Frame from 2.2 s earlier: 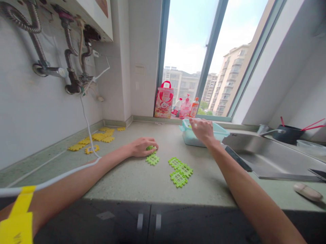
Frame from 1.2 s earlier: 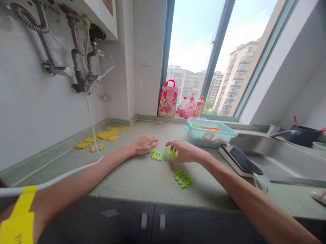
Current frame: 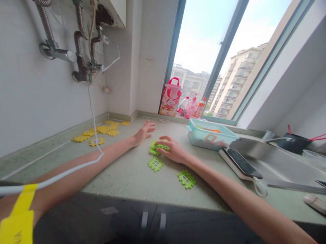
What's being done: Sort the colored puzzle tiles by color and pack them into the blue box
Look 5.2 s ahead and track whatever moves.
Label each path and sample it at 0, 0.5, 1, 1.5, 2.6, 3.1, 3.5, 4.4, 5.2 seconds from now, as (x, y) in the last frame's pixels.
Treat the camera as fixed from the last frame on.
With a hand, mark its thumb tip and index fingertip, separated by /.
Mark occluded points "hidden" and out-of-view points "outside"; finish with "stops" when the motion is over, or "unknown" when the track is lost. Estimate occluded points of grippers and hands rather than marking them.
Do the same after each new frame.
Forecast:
bunch of green puzzle tiles: (160, 147) (165, 146) (169, 143) (169, 143) (229, 111) (206, 127) (209, 128) stops
green puzzle tile: (155, 164) (155, 164) (155, 164) (155, 164) (155, 164) (155, 164) (155, 164) (169, 155) hidden
green puzzle tile: (160, 154) (160, 154) (160, 154) (160, 154) (160, 154) (160, 154) (160, 154) (172, 152) hidden
left hand: (150, 121)/(157, 125) (149, 120)/(159, 131) (148, 120)/(158, 133) (149, 121)/(158, 134) (152, 122)/(159, 136) (152, 123)/(159, 137) (150, 121)/(158, 134) (149, 121)/(155, 134) (153, 123)/(155, 138)
right hand: (159, 147)/(156, 141) (163, 150)/(161, 141) (167, 146)/(165, 139) (167, 146)/(165, 139) (221, 114)/(231, 105) (209, 122)/(207, 125) (182, 135)/(178, 127) (167, 158)/(167, 154) (189, 189)/(179, 176)

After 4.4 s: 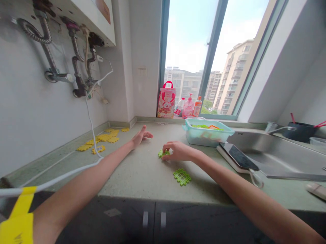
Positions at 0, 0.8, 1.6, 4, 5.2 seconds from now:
green window puzzle tiles: (182, 177) (178, 174) (176, 144) (199, 126) hidden
bunch of yellow puzzle tiles: (108, 136) (108, 136) (108, 136) (124, 134) (158, 137)
left hand: (145, 125)/(153, 138) (148, 127)/(152, 141) (149, 128)/(153, 142) (127, 137)/(126, 131) (134, 133)/(130, 132)
right hand: (164, 159)/(164, 155) (184, 186)/(175, 175) (178, 150)/(173, 144) (169, 148)/(166, 145) (171, 146)/(168, 145)

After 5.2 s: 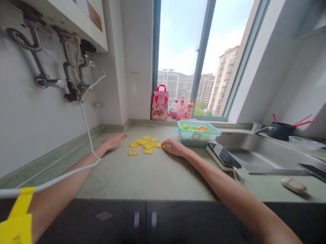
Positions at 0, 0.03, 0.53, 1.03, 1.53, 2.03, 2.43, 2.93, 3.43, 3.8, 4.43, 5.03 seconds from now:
bunch of yellow puzzle tiles: (146, 141) (146, 141) (146, 141) (150, 138) (151, 138) (145, 141) (151, 139) (153, 134) (154, 139) (152, 137) (152, 141) (153, 141)
yellow square frame tile: (133, 152) (133, 152) (136, 155) (138, 158) stops
left hand: (127, 136)/(123, 136) (130, 136)/(127, 136) (148, 150)/(150, 142) (140, 135)/(142, 136) (142, 137)/(144, 138) (141, 136)/(144, 134) (136, 141)/(139, 143) (141, 143)/(147, 139) (141, 143)/(147, 140) (142, 143)/(147, 139) (139, 140)/(145, 138) (140, 137)/(144, 138)
right hand: (163, 148)/(161, 147) (163, 148)/(161, 147) (161, 140)/(160, 138) (153, 142)/(154, 140) (154, 140)/(154, 138) (150, 141)/(150, 140) (157, 140)/(157, 139) (157, 136)/(156, 133) (159, 139)/(160, 138) (156, 138)/(157, 137) (152, 142)/(152, 138) (154, 143)/(156, 139)

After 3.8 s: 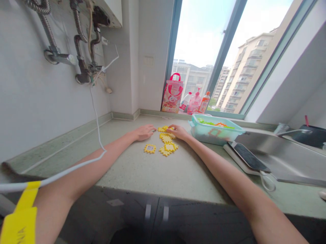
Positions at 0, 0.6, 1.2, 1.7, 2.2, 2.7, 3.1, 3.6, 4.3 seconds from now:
bunch of yellow puzzle tiles: (165, 129) (165, 133) (166, 133) (172, 129) (208, 112) (208, 123) stops
left hand: (152, 134)/(157, 130) (150, 130)/(156, 129) (150, 127)/(154, 128) (151, 125)/(153, 128) (152, 126)/(154, 129) (152, 126)/(153, 130) stops
right hand: (166, 130)/(168, 129) (163, 134)/(162, 129) (165, 135)/(167, 131) (170, 127)/(171, 125) (204, 110)/(206, 111) (182, 119)/(178, 115) (169, 134)/(169, 133) (176, 142)/(174, 137) (176, 150)/(172, 144)

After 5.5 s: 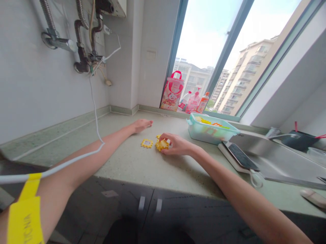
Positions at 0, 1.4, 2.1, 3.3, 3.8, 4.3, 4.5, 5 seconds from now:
stack of yellow puzzle tiles: (162, 145) (149, 141) (153, 144) (162, 142) (158, 140) (161, 139) (162, 140) (231, 107)
right hand: (163, 151)/(160, 143) (147, 146)/(147, 137) (155, 153)/(152, 141) (159, 151)/(158, 139) (154, 150)/(157, 139) (157, 148)/(158, 137) (159, 147)/(159, 136) (215, 112)/(224, 106)

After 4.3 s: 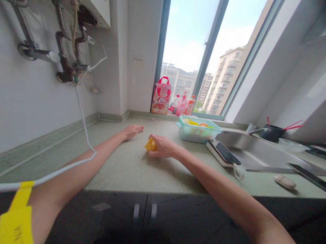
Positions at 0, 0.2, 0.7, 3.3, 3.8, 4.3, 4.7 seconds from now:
light blue plastic box: (199, 129) (199, 129) (199, 129) (147, 126) (155, 130) (159, 138) (159, 138)
white box lid with blue handle: hidden hidden hidden (190, 114) (196, 113) (161, 125) (161, 126)
stack of yellow puzzle tiles: (151, 145) (152, 145) (209, 112) (146, 112) (146, 112) hidden hidden
left hand: (144, 127)/(143, 133) (144, 127)/(143, 133) (143, 127)/(142, 133) (128, 117)/(133, 114) (137, 120)/(142, 116) (134, 112)/(139, 113) (141, 119)/(139, 115)
right hand: (149, 153)/(149, 143) (151, 153)/(150, 142) (200, 114)/(207, 109) (184, 127)/(189, 117) (195, 120)/(198, 115) (172, 122)/(173, 124) (170, 125)/(167, 124)

